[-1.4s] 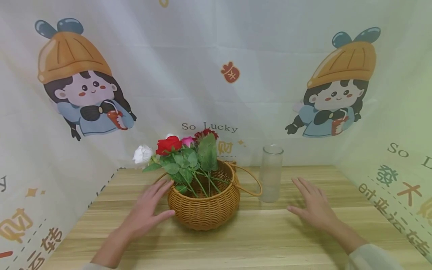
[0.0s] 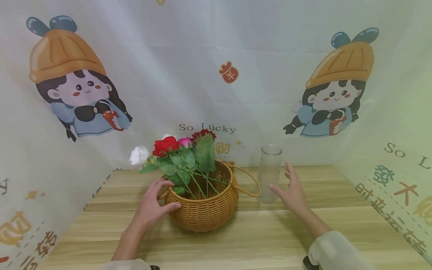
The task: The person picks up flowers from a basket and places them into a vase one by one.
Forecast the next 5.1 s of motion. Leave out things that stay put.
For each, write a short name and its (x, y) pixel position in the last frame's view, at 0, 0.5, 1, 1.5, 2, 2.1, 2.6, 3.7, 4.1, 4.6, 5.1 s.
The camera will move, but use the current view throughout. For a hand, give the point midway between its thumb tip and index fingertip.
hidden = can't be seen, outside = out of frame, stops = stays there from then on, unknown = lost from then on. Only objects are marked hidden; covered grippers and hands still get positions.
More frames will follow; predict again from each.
clear glass vase: (269, 174) (269, 174) (269, 174) (270, 174) (270, 174) (270, 175) (273, 179) (275, 182) stops
right hand: (269, 170) (266, 166) (266, 163) (266, 160) (266, 161) (267, 162) (270, 165) (272, 169) (271, 169) (274, 164) (265, 161)

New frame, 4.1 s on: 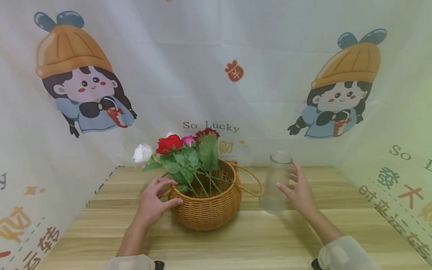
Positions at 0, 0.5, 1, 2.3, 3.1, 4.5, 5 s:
right hand: (275, 170) (278, 165) (269, 161) (220, 154) (198, 150) (182, 177) (182, 180)

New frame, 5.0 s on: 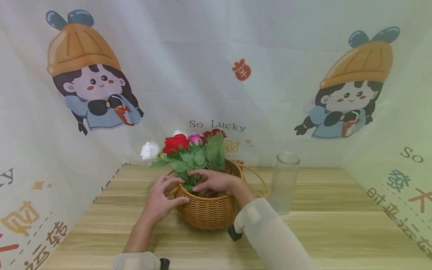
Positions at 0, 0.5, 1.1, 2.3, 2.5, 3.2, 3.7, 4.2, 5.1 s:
bright red rose: (176, 145) (179, 142) (179, 139) (216, 105) (227, 100) (259, 75) (286, 63) (311, 53) (291, 110)
right hand: (187, 178) (194, 170) (196, 173) (212, 156) (217, 152) (240, 134) (259, 124) (278, 116) (285, 133)

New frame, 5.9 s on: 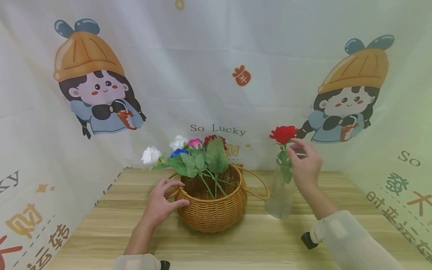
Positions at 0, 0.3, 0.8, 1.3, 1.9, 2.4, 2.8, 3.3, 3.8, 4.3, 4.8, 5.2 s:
right hand: (280, 142) (272, 145) (262, 149) (245, 153) (231, 155) (222, 155) (217, 154) (215, 156) (211, 159) (209, 162) (207, 164) (205, 166)

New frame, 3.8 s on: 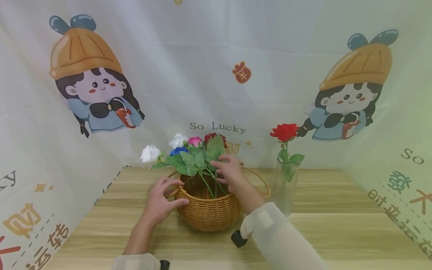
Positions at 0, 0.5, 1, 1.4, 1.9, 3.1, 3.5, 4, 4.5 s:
dark red daisy-like flower: (215, 139) (215, 139) (211, 139) (209, 137) (199, 130) (193, 123) (204, 113) (224, 93) (250, 73)
right hand: (211, 157) (208, 160) (207, 163) (205, 165) (202, 172) (202, 166) (208, 158) (223, 145) (240, 130)

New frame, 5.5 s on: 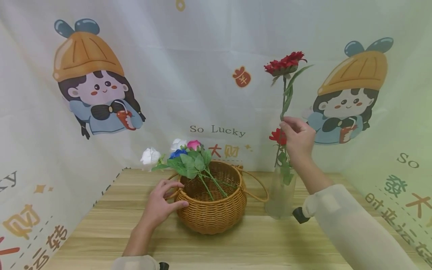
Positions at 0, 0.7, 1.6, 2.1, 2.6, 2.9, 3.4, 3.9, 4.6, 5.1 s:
dark red daisy-like flower: (285, 65) (293, 72) (272, 137) stops
right hand: (271, 121) (277, 126) (280, 136) (277, 141) (267, 148) (260, 151) (238, 156) (221, 157) (211, 157) (208, 161)

